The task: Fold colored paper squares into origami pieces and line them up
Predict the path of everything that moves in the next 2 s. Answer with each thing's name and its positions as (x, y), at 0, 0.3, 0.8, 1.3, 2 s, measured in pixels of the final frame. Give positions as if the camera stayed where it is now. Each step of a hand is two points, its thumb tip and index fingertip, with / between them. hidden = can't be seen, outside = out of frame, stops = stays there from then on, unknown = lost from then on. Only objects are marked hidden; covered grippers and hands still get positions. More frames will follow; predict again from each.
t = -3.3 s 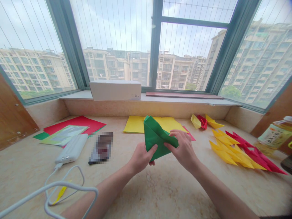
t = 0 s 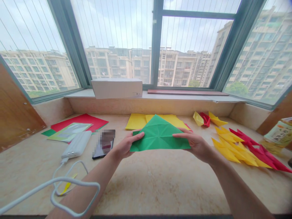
green origami paper: (158, 135) (160, 135) (167, 130) (166, 136) (165, 140)
left hand: (146, 134)/(150, 132) (151, 142)/(156, 135) (155, 146)/(160, 137) (162, 149)/(160, 146) (162, 152)/(163, 155)

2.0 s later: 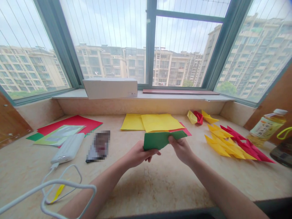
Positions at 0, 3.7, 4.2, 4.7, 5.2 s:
green origami paper: (161, 139) (152, 133) (151, 132) (148, 129) (153, 133)
left hand: (158, 151)/(159, 154) (151, 141)/(151, 146) (150, 140)/(151, 144) (150, 138)/(149, 140) (151, 139)/(151, 149)
right hand: (171, 136)/(162, 137) (211, 117)/(213, 116) (197, 116)/(198, 117) (160, 125)/(157, 124) (169, 129)/(171, 125)

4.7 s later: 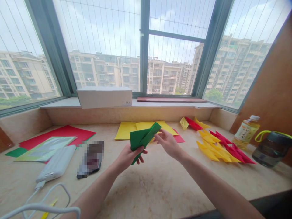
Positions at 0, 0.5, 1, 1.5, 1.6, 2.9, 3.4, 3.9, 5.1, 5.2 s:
green origami paper: (144, 139) (149, 142) (148, 144) (155, 148) (154, 150) (155, 146) (156, 147) (153, 151) (151, 159) (151, 158)
left hand: (146, 147)/(145, 149) (147, 148)/(147, 159) (133, 148)/(144, 137) (148, 154)/(149, 144) (147, 149)/(148, 158) (152, 155)/(154, 146) (152, 154)/(155, 145) (150, 151)/(150, 153) (153, 154)/(155, 153) (153, 154)/(155, 153)
right hand: (155, 134)/(153, 133) (163, 137)/(165, 133) (169, 134)/(160, 132) (163, 138)/(165, 132) (162, 141)/(163, 134) (158, 144)/(159, 133) (163, 142)/(160, 137) (163, 141)/(165, 140) (163, 140)/(155, 142) (164, 139)/(155, 143)

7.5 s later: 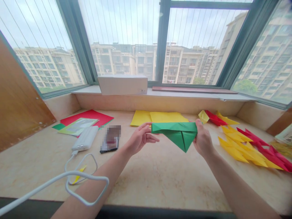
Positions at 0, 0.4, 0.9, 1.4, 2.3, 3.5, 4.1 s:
green origami paper: (178, 134) (177, 134) (176, 137) (176, 142) (178, 138) (170, 127) (166, 128)
left hand: (151, 126)/(155, 125) (157, 135)/(158, 124) (159, 137)/(158, 131) (163, 144)/(169, 134) (162, 144)/(169, 136) unknown
right hand: (197, 119)/(197, 132) (192, 120)/(190, 130) (191, 121)/(194, 133) (189, 122)/(191, 133) (183, 126)/(185, 132) (186, 124)/(181, 122) (180, 131)/(177, 123)

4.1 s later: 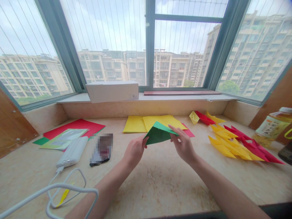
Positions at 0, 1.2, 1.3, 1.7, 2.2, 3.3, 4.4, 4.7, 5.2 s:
green origami paper: (159, 133) (155, 132) (156, 133) (156, 132) (150, 136) (156, 143) (167, 150) (167, 152) (162, 148)
left hand: (148, 137)/(149, 144) (156, 142)/(160, 137) (157, 143)/(160, 139) (155, 138)/(156, 141) (155, 143)/(155, 137) (153, 140)/(154, 132) (162, 148)/(165, 148) (162, 149)/(164, 154) (159, 143)/(162, 147)
right hand: (172, 135)/(168, 127) (170, 139)/(169, 129) (170, 137)/(167, 131) (163, 146)/(159, 140) (156, 151)/(150, 141) (166, 152)/(160, 147) (169, 135)/(170, 130) (167, 136)/(170, 141) (167, 138)/(167, 145)

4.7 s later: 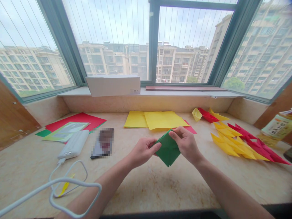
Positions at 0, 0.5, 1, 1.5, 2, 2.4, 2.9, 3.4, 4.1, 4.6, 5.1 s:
green origami paper: (168, 148) (163, 144) (161, 141) (161, 139) (161, 139) (162, 138) (159, 143) (156, 138) (157, 136) (160, 139) (160, 140)
left hand: (163, 145)/(165, 150) (160, 139)/(163, 143) (157, 136)/(157, 138) (152, 134)/(154, 124) (159, 140)/(154, 126) (163, 147)/(167, 146) (161, 139)/(165, 144) (154, 133)/(153, 135) (155, 134)/(154, 134) (158, 138)/(158, 138) (161, 142)/(159, 139)
right hand: (169, 133)/(171, 137) (169, 134)/(168, 141) (171, 132)/(173, 142) (163, 140)/(160, 136) (161, 148)/(158, 144) (163, 141)/(165, 129) (162, 141)/(166, 148) (164, 141)/(158, 145) (163, 143)/(153, 139) (159, 147)/(153, 137) (159, 149)/(154, 138)

